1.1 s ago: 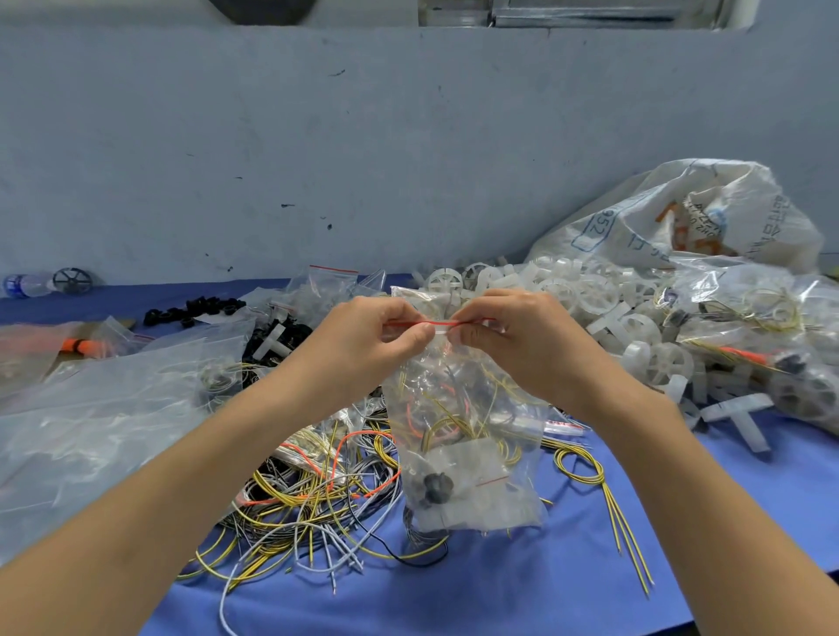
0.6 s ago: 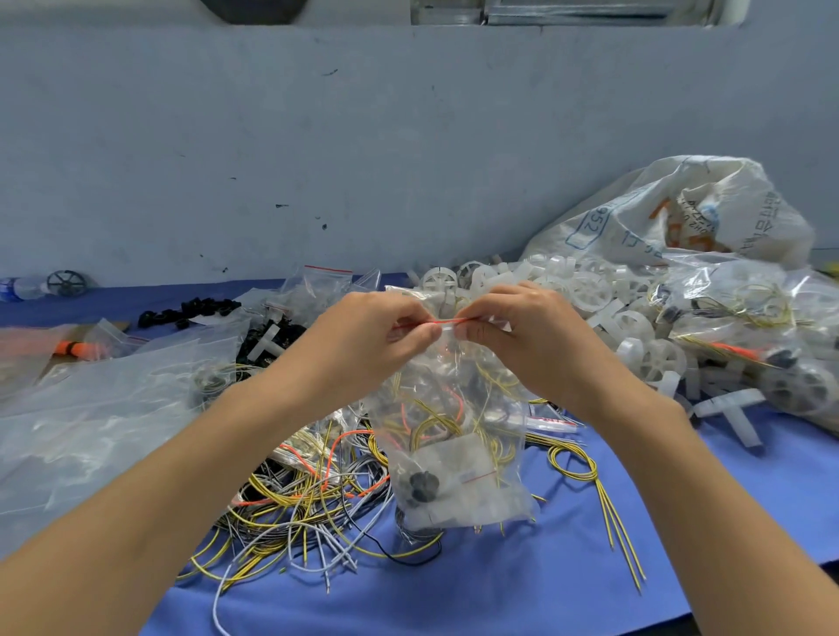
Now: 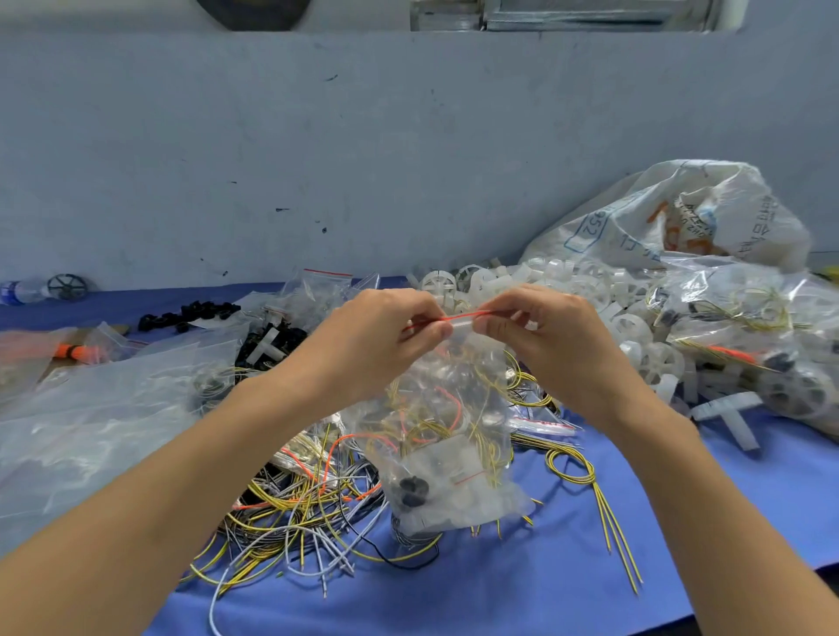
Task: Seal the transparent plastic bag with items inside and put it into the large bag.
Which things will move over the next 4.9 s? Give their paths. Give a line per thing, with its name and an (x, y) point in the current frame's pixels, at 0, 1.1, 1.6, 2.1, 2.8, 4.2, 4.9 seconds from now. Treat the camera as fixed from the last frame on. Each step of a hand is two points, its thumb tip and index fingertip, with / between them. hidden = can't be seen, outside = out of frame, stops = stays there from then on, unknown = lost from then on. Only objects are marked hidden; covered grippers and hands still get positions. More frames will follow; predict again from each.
clear zip bag with red seal and small parts: (443, 422) (437, 420) (446, 418) (450, 416) (447, 420) outside (818, 332)
left hand: (449, 324)/(443, 330) (471, 307)/(449, 333) (447, 320)/(432, 347) (389, 334)/(375, 358) (356, 340)/(359, 362) (811, 197)/(817, 216) (815, 285)/(822, 284)
right hand: (473, 322)/(472, 319) (475, 301)/(465, 304) (499, 297)/(493, 304) (514, 297)/(508, 303) (519, 298)/(512, 306) outside outside

